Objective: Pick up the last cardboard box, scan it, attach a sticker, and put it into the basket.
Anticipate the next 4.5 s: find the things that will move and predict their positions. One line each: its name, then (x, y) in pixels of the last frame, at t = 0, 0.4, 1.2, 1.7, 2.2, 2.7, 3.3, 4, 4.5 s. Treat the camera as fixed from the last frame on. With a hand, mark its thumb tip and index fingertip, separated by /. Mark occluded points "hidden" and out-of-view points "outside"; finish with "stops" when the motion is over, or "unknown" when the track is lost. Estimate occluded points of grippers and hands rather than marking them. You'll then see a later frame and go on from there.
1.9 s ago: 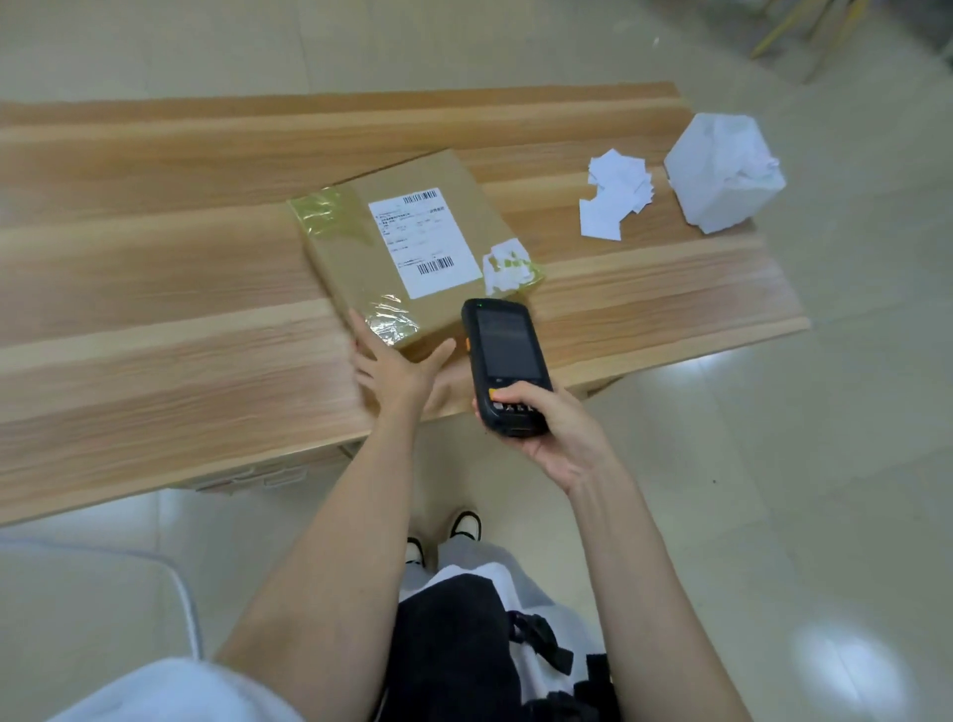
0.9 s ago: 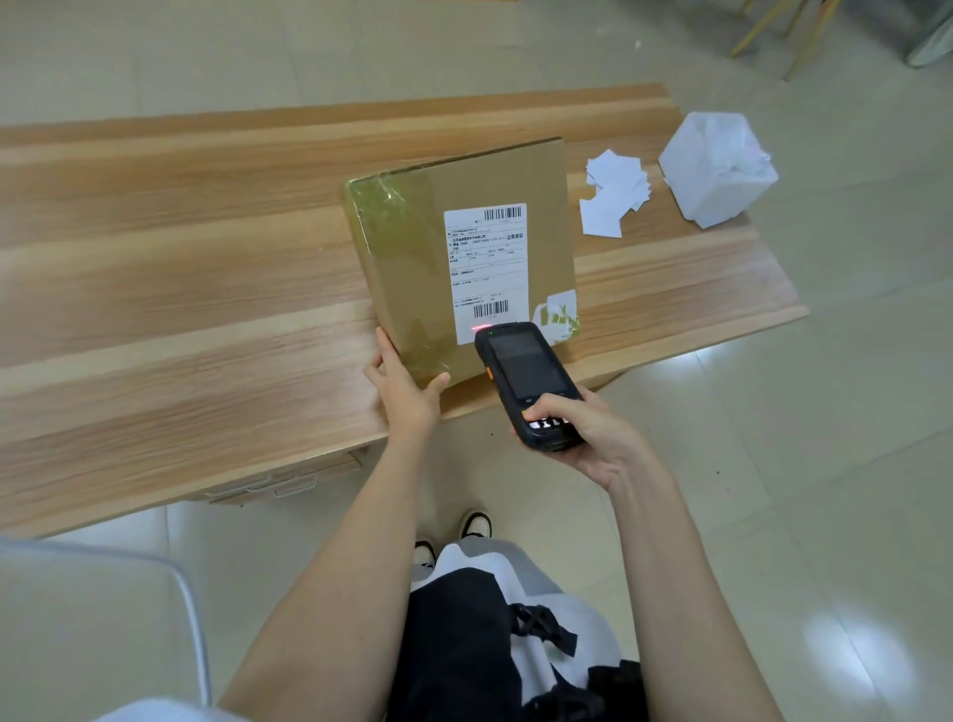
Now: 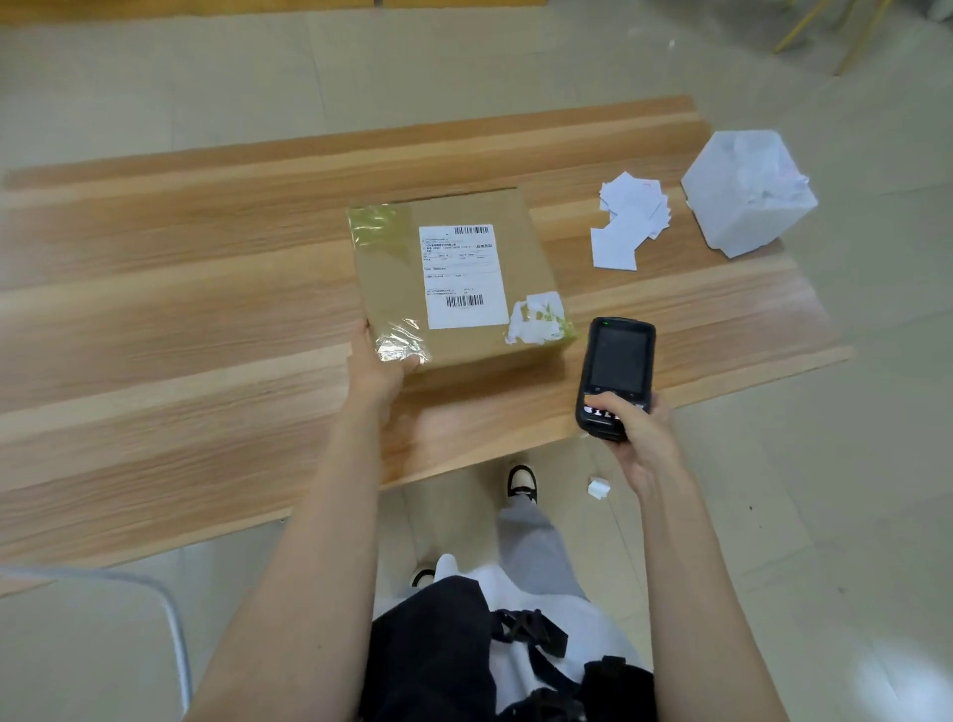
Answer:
cardboard box with shipping label: (456, 280) (461, 263) stops
black handheld barcode scanner: (616, 377) (615, 343) stops
white sticker with red stamp: hidden hidden (637, 219) (618, 231) (629, 226) (627, 185) (616, 194) (570, 235) (580, 230)
white sticker with red stamp: hidden hidden hidden hidden hidden (632, 183) (628, 187) (632, 234) hidden
left hand: (419, 361)/(370, 318) (422, 332)/(386, 296) (606, 231)/(593, 195) (604, 235)/(599, 211) (613, 226)/(602, 206) (657, 201)/(630, 172) (643, 185)/(633, 200) (601, 214)/(602, 213) (597, 203)/(606, 209)
right hand: (584, 401)/(615, 381) (592, 372)/(617, 352) (634, 261)/(652, 239) (619, 241)/(629, 224) (644, 222)/(641, 231) (642, 159)/(630, 161) (627, 190)/(615, 168) (606, 211)/(612, 194) (602, 216)/(591, 205)

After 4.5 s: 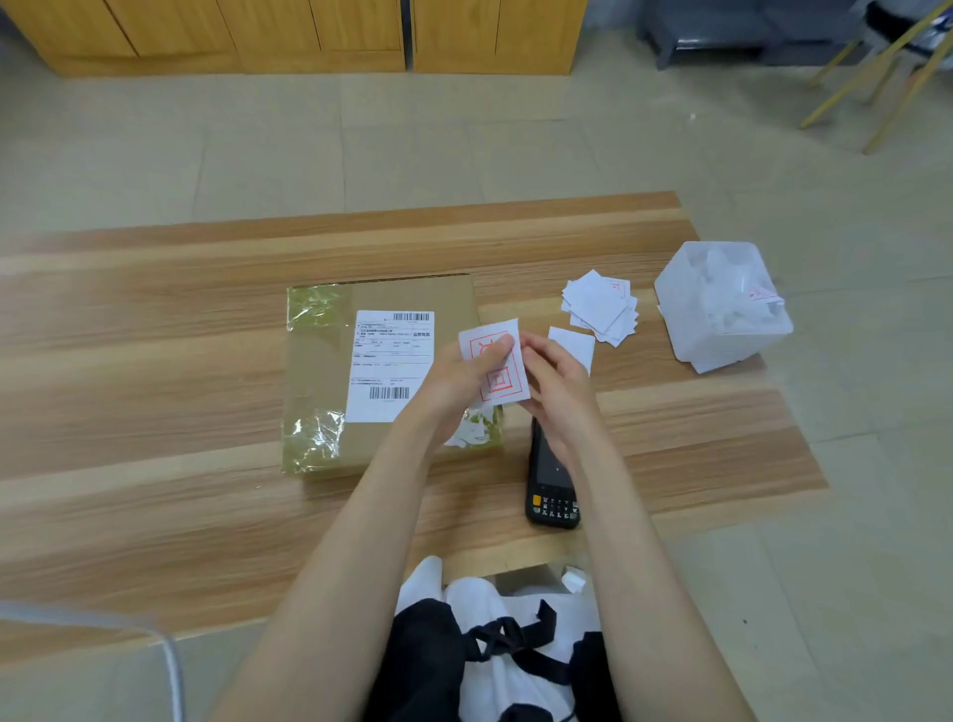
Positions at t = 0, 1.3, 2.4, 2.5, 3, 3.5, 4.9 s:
white sticker with red stamp: (494, 363) (589, 318) (611, 261) (613, 267) (608, 266) (607, 266) (613, 251)
left hand: (509, 340)/(520, 347) (610, 285)/(606, 312) (618, 257)/(628, 257) (619, 256)/(632, 259) (604, 258)/(622, 264) (604, 268)/(614, 275) (606, 267)/(615, 254)
right hand: (517, 351)/(503, 341) (618, 281)/(608, 286) (610, 263)/(622, 270) (609, 266)/(616, 277) (606, 272)/(614, 285) (604, 274)/(605, 286) (604, 257)/(601, 272)

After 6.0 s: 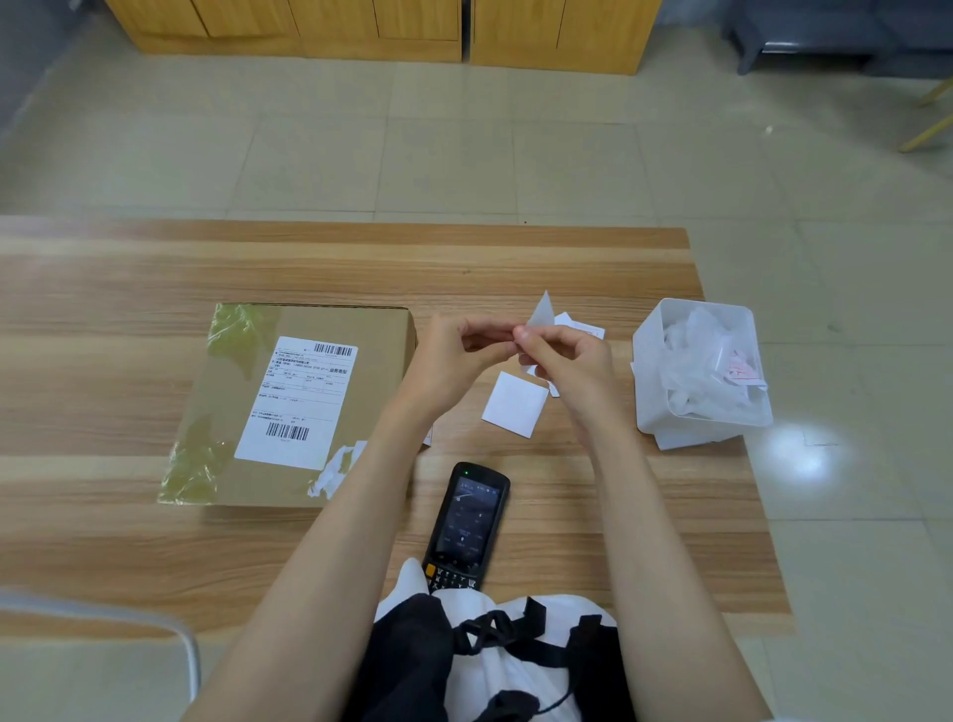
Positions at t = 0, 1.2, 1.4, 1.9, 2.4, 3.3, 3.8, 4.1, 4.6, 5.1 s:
white sticker with red stamp: (539, 320) (531, 324) (531, 341) (526, 370) (527, 378) (503, 356) (501, 356) (512, 344) (506, 369) (504, 361)

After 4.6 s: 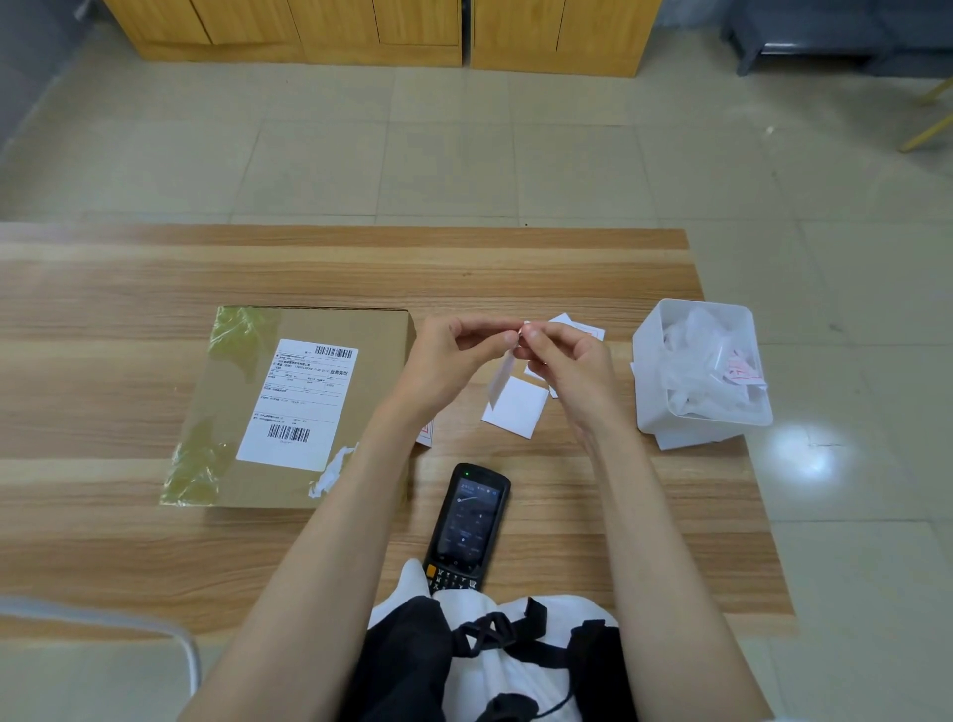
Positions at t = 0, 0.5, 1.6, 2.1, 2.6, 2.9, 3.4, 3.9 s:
white sticker with red stamp: (505, 369) (503, 362) (501, 365) (525, 318) (507, 339) (512, 337) (506, 329) (537, 316)
left hand: (514, 338)/(525, 320) (519, 339)/(534, 319) (513, 323)/(527, 325) (511, 325)/(506, 298) (510, 327)/(512, 335) (501, 318)/(512, 320) (505, 321)/(487, 289) (526, 303)/(549, 293)
right hand: (524, 327)/(516, 327) (526, 330)/(518, 328) (520, 326)/(511, 333) (541, 323)/(527, 329) (520, 330)/(509, 342) (520, 323)/(511, 331) (528, 323)/(525, 330) (533, 305)/(521, 309)

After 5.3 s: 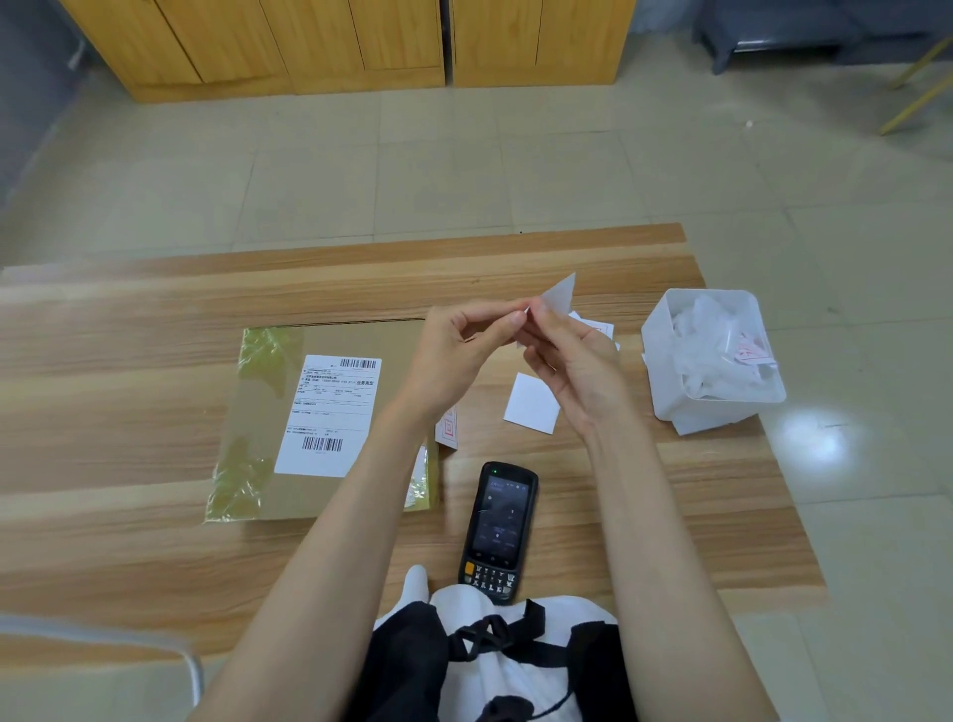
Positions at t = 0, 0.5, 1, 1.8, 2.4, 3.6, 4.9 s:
white sticker with red stamp: (549, 305) (537, 280) (537, 274) (540, 276) (527, 266) stops
left hand: (516, 316)/(528, 297) (507, 291)/(520, 276) (508, 285)/(522, 266) (512, 294)/(530, 273) (501, 284)/(509, 288) (501, 283)/(513, 272) (504, 289)/(519, 271)
right hand: (532, 303)/(517, 307) (519, 287)/(509, 285) (515, 279)/(503, 282) (517, 283)/(508, 294) (507, 295)/(501, 301) (512, 279)/(506, 282) (512, 281)/(502, 285)

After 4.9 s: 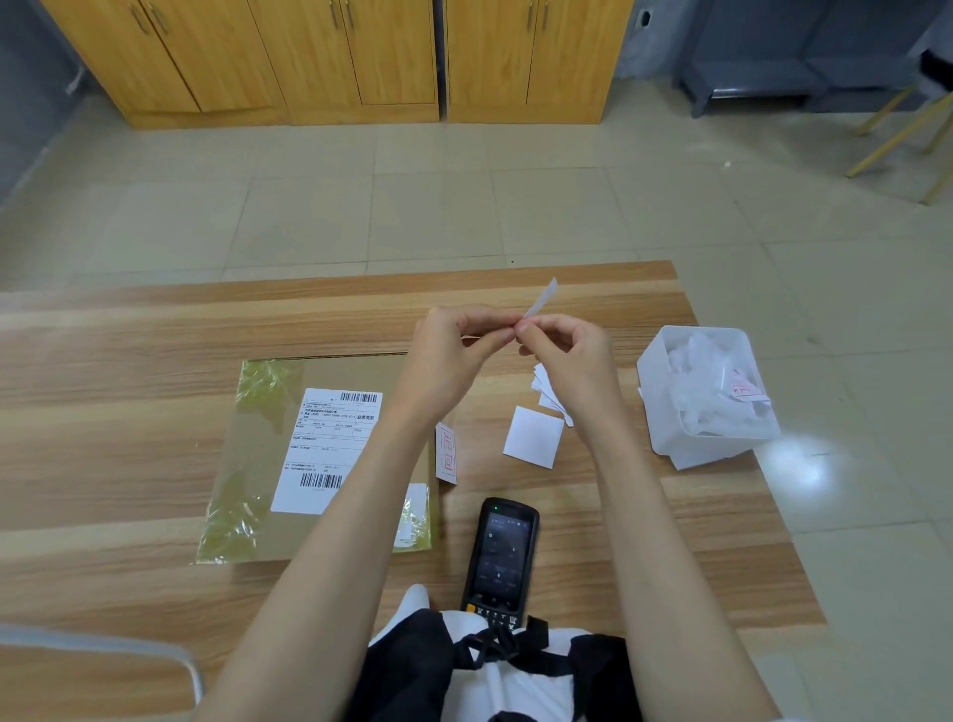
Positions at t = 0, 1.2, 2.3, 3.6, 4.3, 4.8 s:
white sticker with red stamp: (536, 305) (528, 309) (497, 294) (481, 333) (475, 342) (481, 335)
left hand: (512, 330)/(527, 313) (508, 326)/(523, 323) (490, 311)/(460, 278) (509, 314)/(499, 313) (512, 327)/(499, 328) (523, 325)/(503, 311)
right hand: (520, 323)/(510, 328) (508, 329)/(510, 343) (535, 314)/(536, 317) (524, 325)/(518, 308) (517, 327)/(510, 322) (527, 324)/(522, 323)

